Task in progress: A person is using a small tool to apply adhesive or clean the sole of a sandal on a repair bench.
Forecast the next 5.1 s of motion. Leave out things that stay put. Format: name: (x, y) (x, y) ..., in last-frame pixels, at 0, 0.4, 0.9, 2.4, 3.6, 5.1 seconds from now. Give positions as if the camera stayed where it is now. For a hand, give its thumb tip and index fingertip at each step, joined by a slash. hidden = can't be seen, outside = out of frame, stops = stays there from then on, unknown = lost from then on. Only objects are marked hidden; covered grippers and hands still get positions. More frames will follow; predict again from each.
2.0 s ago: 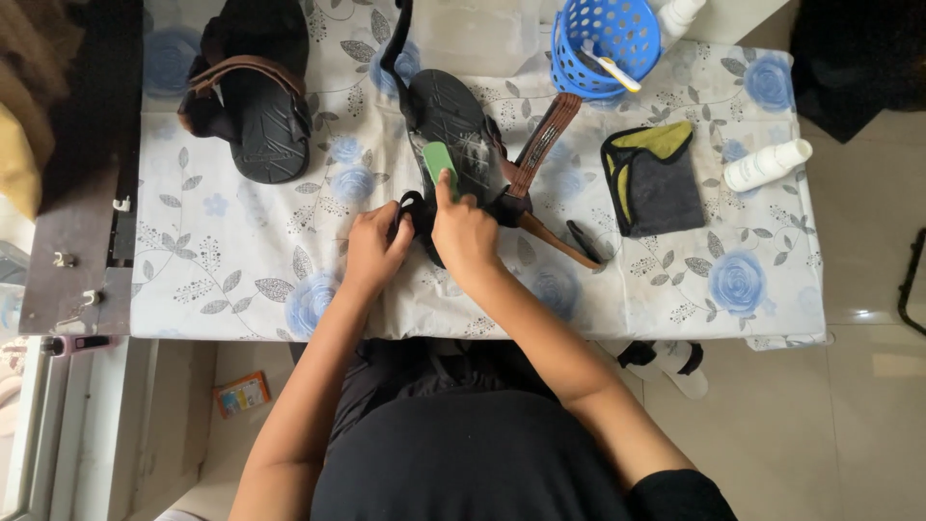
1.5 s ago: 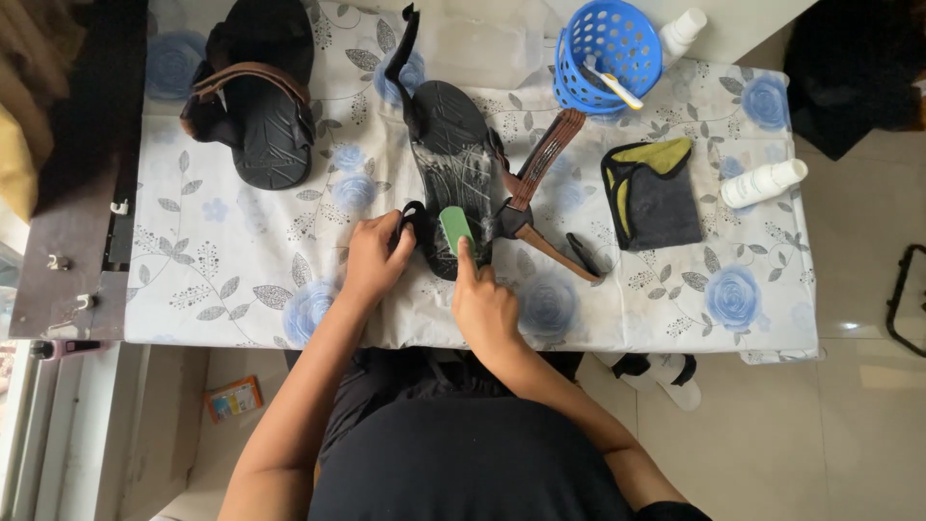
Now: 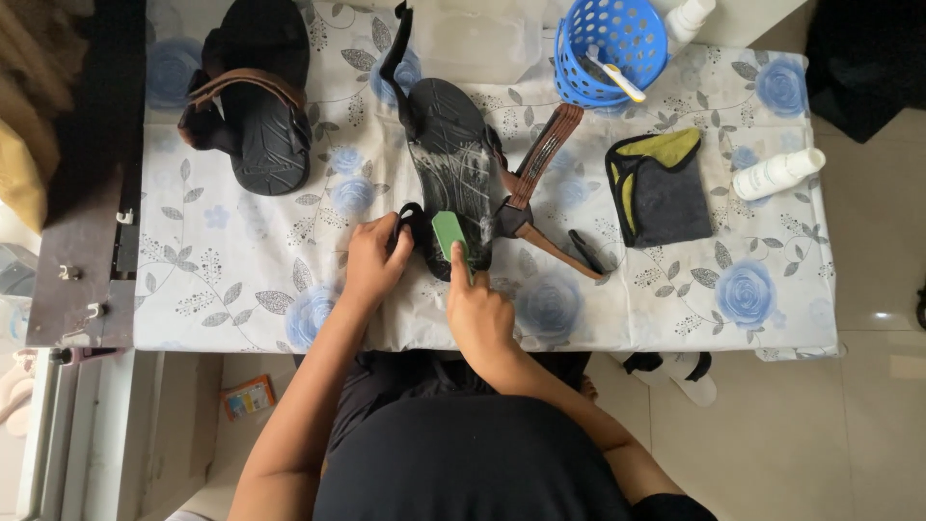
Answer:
green scrub brush: (450, 236) (428, 160) (443, 221) (440, 226) (454, 179) (470, 181)
right hand: (459, 286)/(458, 248) (438, 201)/(435, 167) (453, 274)/(452, 233) (449, 276)/(448, 237) (463, 225)/(463, 190) (471, 230)/(479, 190)

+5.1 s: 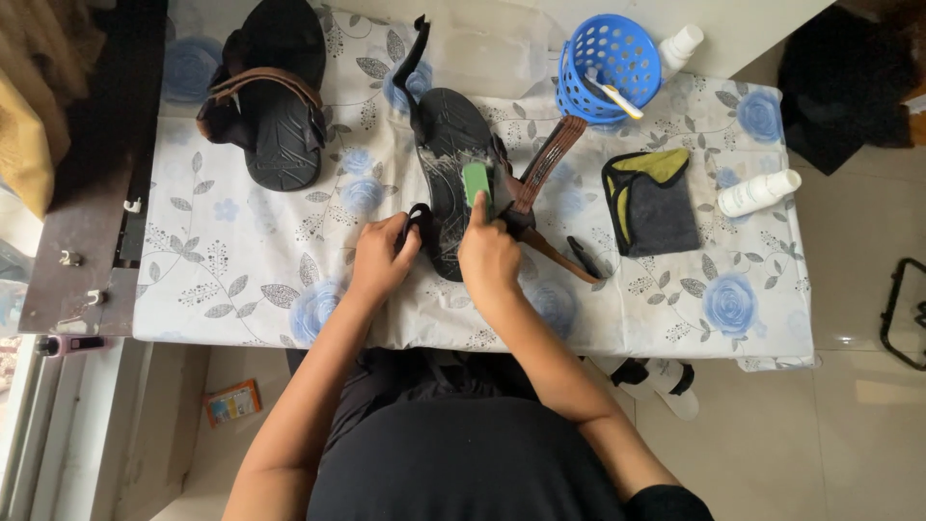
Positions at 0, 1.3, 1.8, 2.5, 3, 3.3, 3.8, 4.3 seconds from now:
green scrub brush: (476, 187) (483, 160) (479, 209) (476, 206) (475, 205) (475, 209) (482, 209) (482, 163)
right hand: (475, 234)/(484, 196) (478, 204)/(489, 168) (474, 258)/(485, 216) (475, 252)/(483, 211) (470, 259)/(482, 213) (475, 259)/(484, 215) (477, 261)/(491, 219) (472, 204)/(486, 170)

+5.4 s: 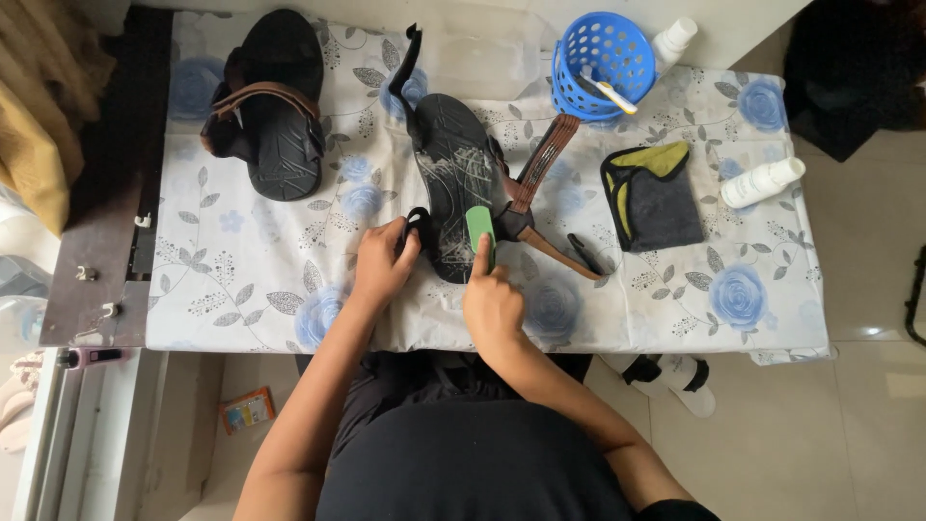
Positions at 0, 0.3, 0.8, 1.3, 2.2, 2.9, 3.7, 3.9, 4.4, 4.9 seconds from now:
green scrub brush: (480, 230) (474, 183) (477, 233) (475, 184) (473, 227) (463, 198) (444, 188) (453, 220) (438, 178) (441, 190)
right hand: (482, 281)/(487, 237) (473, 225)/(481, 188) (472, 286)/(483, 242) (466, 228)/(481, 190) (470, 285)/(480, 235) (466, 238)/(469, 205) (451, 237)/(453, 196) (464, 272)/(464, 227) (446, 227)/(448, 185) (449, 232)/(448, 192)

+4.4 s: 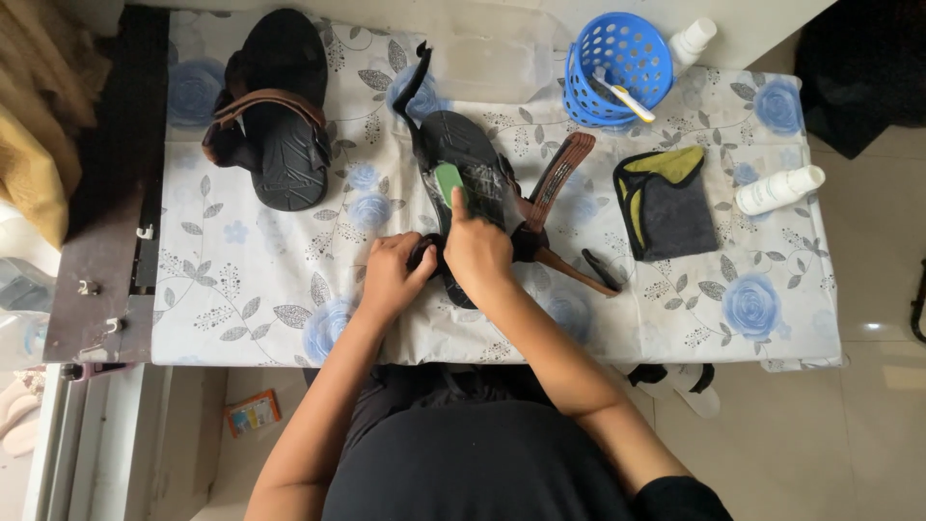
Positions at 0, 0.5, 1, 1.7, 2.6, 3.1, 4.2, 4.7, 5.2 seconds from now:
green scrub brush: (450, 185) (452, 197) (477, 243) (479, 220) (485, 237) (461, 181) (488, 246) (481, 200) (488, 184)
right hand: (457, 236)/(460, 193) (460, 241)/(459, 199) (485, 291)/(486, 250) (486, 271)/(488, 229) (493, 290)/(492, 246) (472, 228)/(470, 186) (497, 301)/(497, 252) (482, 256)/(489, 205) (487, 232)/(495, 190)

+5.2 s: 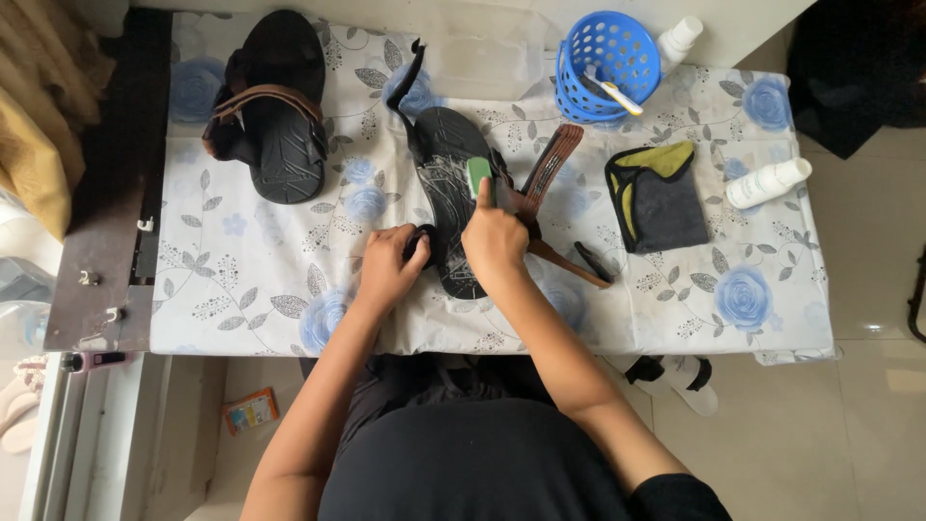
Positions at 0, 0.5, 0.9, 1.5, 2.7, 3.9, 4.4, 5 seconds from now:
green scrub brush: (480, 178) (489, 231) (485, 179) (472, 181) (480, 242) (443, 180) (458, 246) (458, 240)
right hand: (480, 225)/(487, 184) (488, 284)/(498, 236) (480, 226)/(492, 185) (471, 228)/(478, 186) (488, 299)/(488, 248) (451, 224)/(450, 183) (468, 302)/(466, 252) (469, 298)/(467, 246)

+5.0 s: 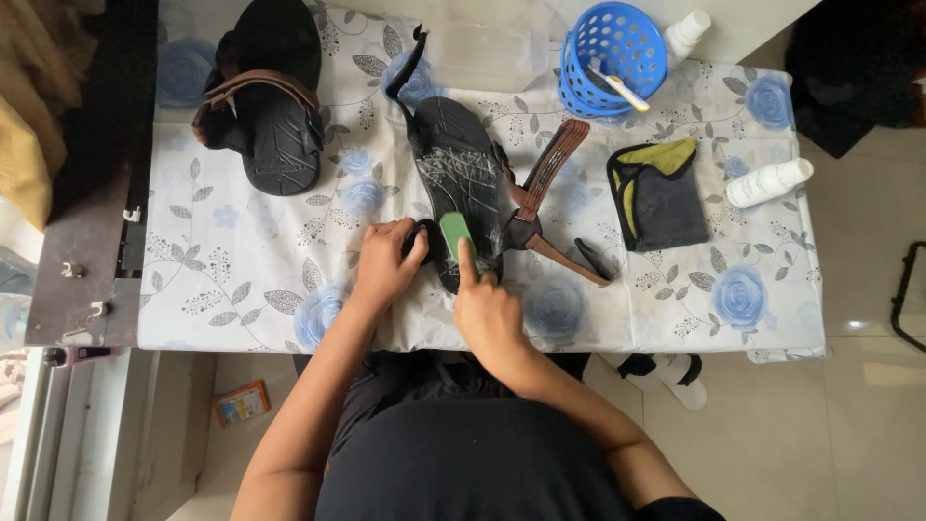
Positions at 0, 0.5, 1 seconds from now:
green scrub brush: (457, 236) (433, 164) (475, 237)
right hand: (467, 295)/(466, 242) (443, 210)/(439, 165) (482, 292)/(483, 243)

